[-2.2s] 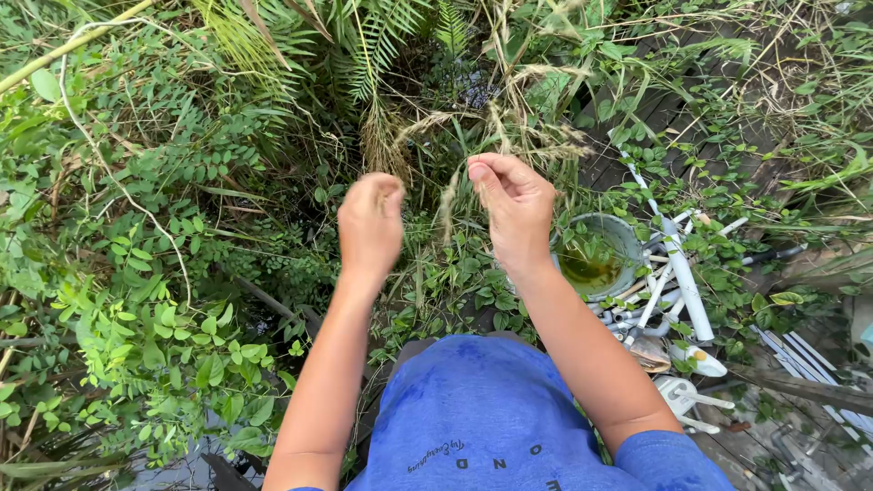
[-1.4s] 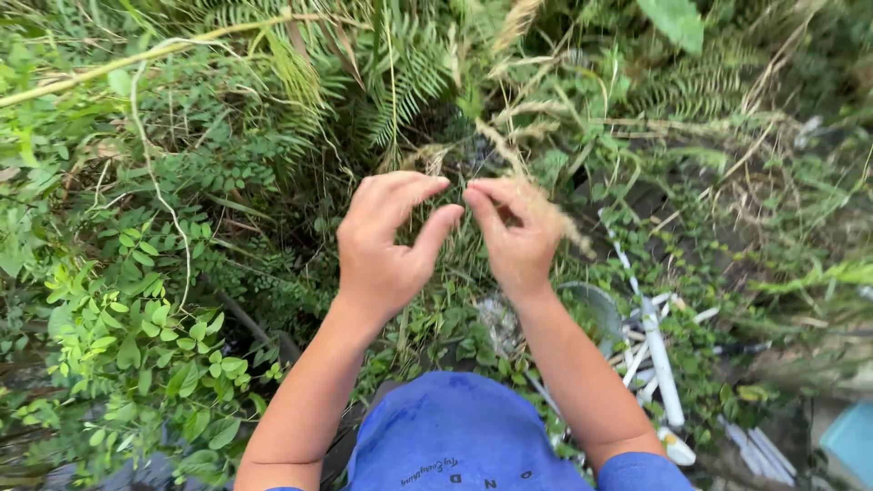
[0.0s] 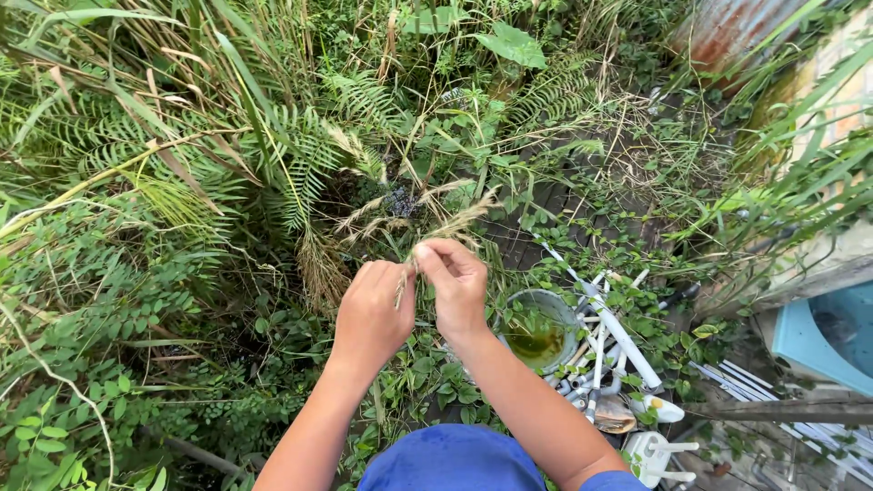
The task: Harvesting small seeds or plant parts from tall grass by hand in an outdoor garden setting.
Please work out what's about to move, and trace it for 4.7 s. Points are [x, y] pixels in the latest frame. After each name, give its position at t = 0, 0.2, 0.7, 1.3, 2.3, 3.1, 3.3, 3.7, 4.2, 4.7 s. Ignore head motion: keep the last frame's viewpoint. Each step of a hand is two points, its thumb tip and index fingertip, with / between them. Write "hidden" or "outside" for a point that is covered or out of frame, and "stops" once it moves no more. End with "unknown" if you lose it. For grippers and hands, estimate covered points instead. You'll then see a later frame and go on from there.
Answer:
long grass stalk with feathery seed head: [416, 245] [433, 240] [422, 261] [392, 262] [336, 258] [353, 267] [358, 266] [387, 252] [381, 260] [355, 283]
left hand: [408, 274]/[416, 278] [400, 290]/[406, 284] [425, 290]/[423, 280] [391, 278]/[392, 271] [331, 259]/[337, 261] [352, 280]/[353, 275] [349, 276]/[354, 274] [346, 289]/[348, 289] [328, 290]/[331, 296] [326, 287]/[325, 272]
right hand: [418, 250]/[413, 244] [433, 249]/[430, 241] [417, 266]/[414, 260] [394, 271]/[391, 267] [367, 287]/[370, 269] [361, 266]/[357, 263] [365, 268]/[361, 266] [387, 255]/[389, 255] [383, 263]/[383, 260] [361, 289]/[358, 287]

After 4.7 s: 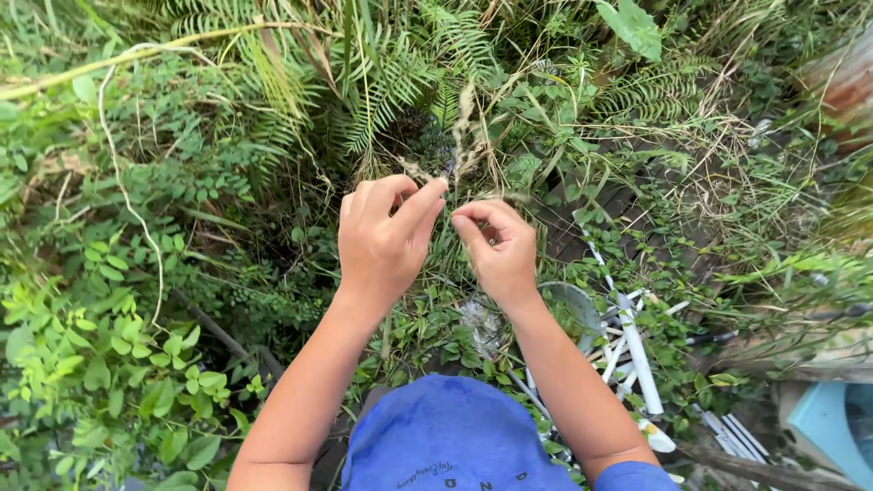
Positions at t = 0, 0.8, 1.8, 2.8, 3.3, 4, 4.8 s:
long grass stalk with feathery seed head: [453, 207] [471, 201] [481, 207] [457, 212] [440, 211] [431, 230] [288, 279]
left hand: [438, 199]/[444, 183] [462, 210]/[462, 209] [447, 218]/[460, 222] [454, 218]/[454, 213] [437, 215]/[438, 214] [428, 240]/[432, 234] [290, 285]/[295, 284]
right hand: [457, 216]/[455, 213] [476, 206]/[471, 203] [484, 199]/[481, 203] [460, 223]/[463, 213] [464, 224]/[468, 203] [436, 232]/[436, 231] [354, 293]/[338, 275]

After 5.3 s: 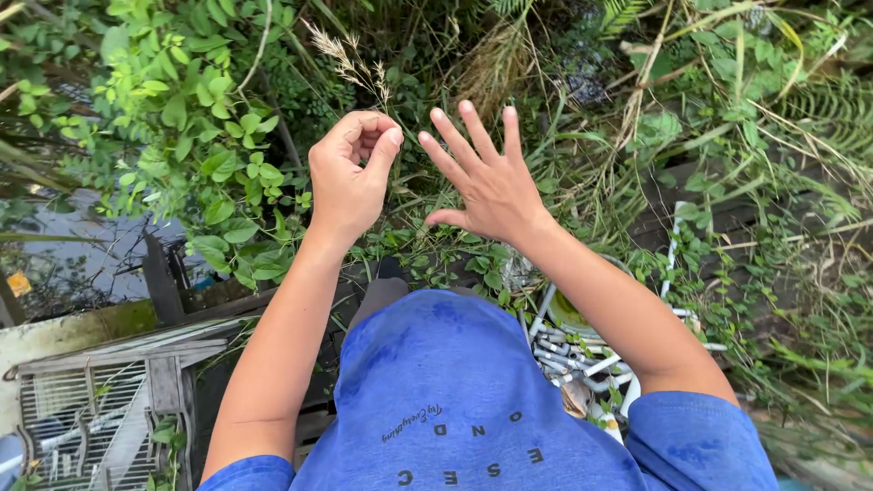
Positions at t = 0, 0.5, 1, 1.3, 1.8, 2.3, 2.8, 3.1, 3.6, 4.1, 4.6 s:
long grass stalk with feathery seed head: [391, 123] [434, 113] [437, 113] [444, 119] [484, 137] [517, 141] [506, 131] [511, 133] [505, 125] [488, 122] [488, 110]
left hand: [395, 130]/[396, 133] [438, 119]/[437, 119] [439, 118]/[440, 121] [446, 125]/[448, 128] [484, 142]/[485, 143] [526, 140]/[524, 143] [509, 128]/[514, 131] [472, 150]/[476, 83] [445, 182]/[451, 90] [426, 180]/[419, 94] [413, 153]/[363, 70]
right hand: [420, 225]/[418, 133] [437, 227]/[442, 141] [459, 203]/[479, 197] [455, 196]/[480, 196] [458, 192]/[472, 146] [481, 174]/[494, 163] [482, 154]/[480, 160] [513, 131]/[498, 138] [506, 128]/[495, 122] [487, 123]/[481, 116] [489, 116]/[487, 97]

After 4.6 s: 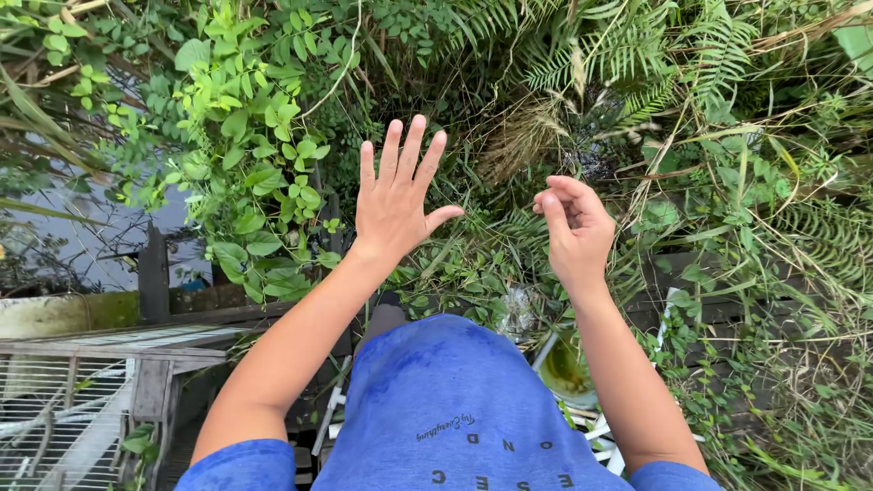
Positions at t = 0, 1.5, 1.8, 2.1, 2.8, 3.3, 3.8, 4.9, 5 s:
long grass stalk with feathery seed head: [548, 190] [507, 188] [505, 189] [497, 182] [519, 181] [537, 170] [506, 175] [510, 171] [515, 172]
left hand: [466, 212]/[444, 135] [508, 191]/[509, 185] [507, 203]/[508, 194] [496, 196]/[496, 188] [495, 192]/[493, 188] [484, 192]/[472, 137] [506, 181]/[508, 171] [508, 185]/[511, 191] [507, 180]/[509, 186]
right hand: [549, 195]/[550, 179] [492, 214]/[494, 202] [510, 197]/[500, 183] [488, 197]/[497, 179] [534, 170]/[534, 166] [535, 174]/[539, 163] [507, 185]/[524, 160] [511, 173]/[510, 170] [517, 169]/[514, 165]

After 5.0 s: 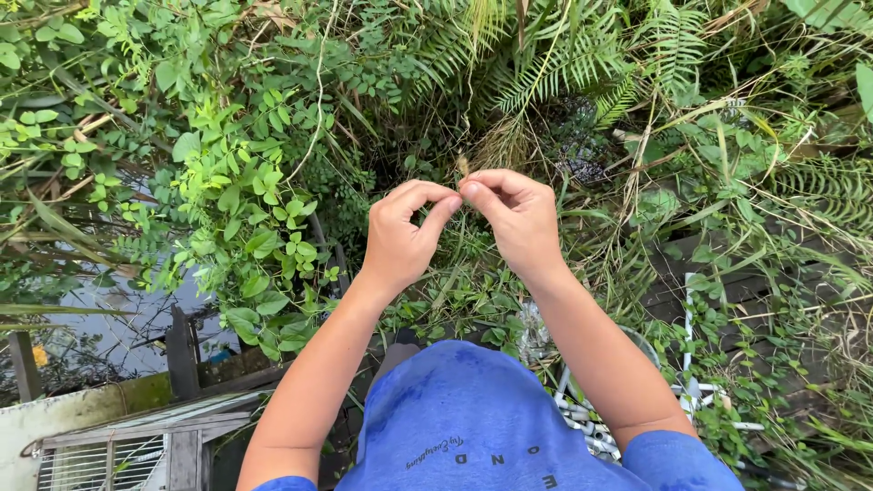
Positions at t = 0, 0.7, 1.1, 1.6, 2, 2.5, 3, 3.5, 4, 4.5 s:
long grass stalk with feathery seed head: [462, 188] [469, 200] [479, 202] [553, 236] [616, 279] [578, 275] [652, 260] [646, 265] [786, 314] [819, 383]
left hand: [454, 197]/[459, 202] [465, 202]/[470, 194] [471, 198]/[480, 199] [570, 208]/[580, 210] [603, 302]/[596, 273] [596, 238]/[604, 237] [483, 297]/[488, 254] [542, 235]/[523, 237] [657, 200]/[716, 167] [763, 282]/[738, 262]
right hand: [465, 185]/[462, 183] [464, 205]/[459, 204] [519, 197]/[518, 173] [515, 261]/[518, 263] [636, 255]/[630, 255] [538, 307]/[546, 305] [699, 247]/[689, 248] [706, 279]/[705, 264] outside outside

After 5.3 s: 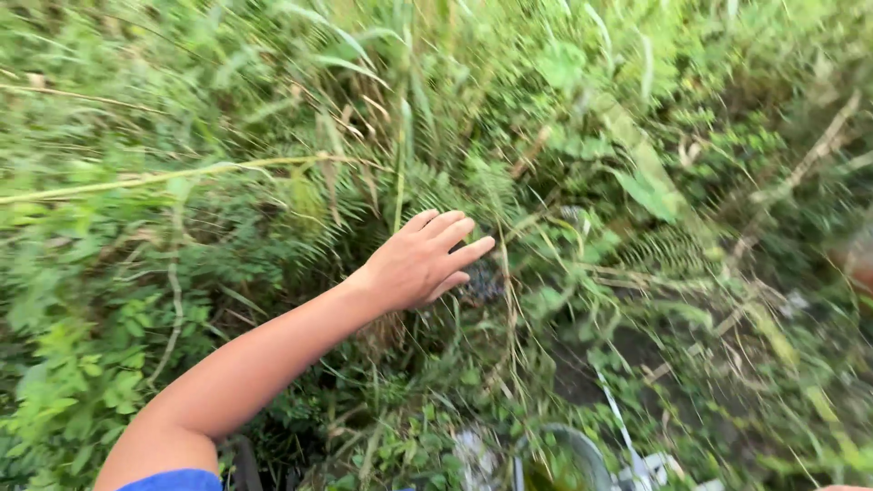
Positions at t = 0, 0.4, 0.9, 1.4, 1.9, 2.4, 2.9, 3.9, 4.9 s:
left hand: [466, 279]/[488, 242] [314, 310]/[308, 250] [261, 450]/[257, 415] [265, 465]/[271, 442] [229, 483]/[236, 463] outside/[180, 476] [154, 480]/[161, 470] outside outside
right hand: [866, 490]/[833, 475] outside [314, 362]/[314, 323] [351, 379]/[348, 380] [342, 388]/[340, 387] [329, 389]/[328, 387] [258, 406]/[257, 398] [190, 433]/[193, 436] outside

